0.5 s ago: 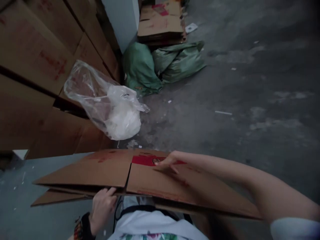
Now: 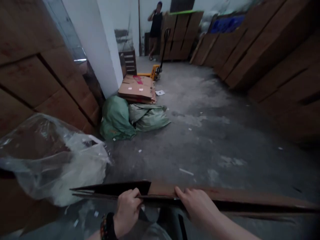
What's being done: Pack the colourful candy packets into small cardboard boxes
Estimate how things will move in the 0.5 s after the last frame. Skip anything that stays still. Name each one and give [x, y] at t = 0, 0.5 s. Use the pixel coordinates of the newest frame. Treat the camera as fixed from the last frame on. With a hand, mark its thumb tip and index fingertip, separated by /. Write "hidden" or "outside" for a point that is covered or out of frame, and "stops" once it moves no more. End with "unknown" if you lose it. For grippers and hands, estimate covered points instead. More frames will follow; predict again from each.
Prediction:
large flattened brown and red carton: [170, 205] [217, 104]
large flattened brown and red carton: [170, 191] [214, 95]
left hand: [137, 202]/[139, 208] [192, 107]/[190, 97]
right hand: [191, 211]/[176, 191] [240, 92]/[230, 94]

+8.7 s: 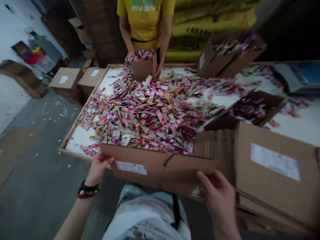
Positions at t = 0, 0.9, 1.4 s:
small cardboard box with white label: [158, 170] [98, 169] [96, 166]
left hand: [115, 158]/[111, 152] [80, 158]/[84, 162] [87, 150]/[88, 140]
right hand: [188, 171]/[192, 171] [114, 166]/[122, 155] [93, 197]/[100, 168]

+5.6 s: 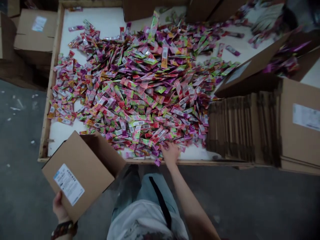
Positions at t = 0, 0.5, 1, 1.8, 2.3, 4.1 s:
small cardboard box with white label: [82, 173] [98, 171] [113, 169] [124, 147] [126, 149] [123, 150]
heap of colourful candy packets: [140, 93] [140, 93] [151, 97] [140, 95] [130, 93] [131, 95]
right hand: [164, 145]/[165, 144] [193, 164]/[191, 164] [168, 122]/[166, 108] unknown

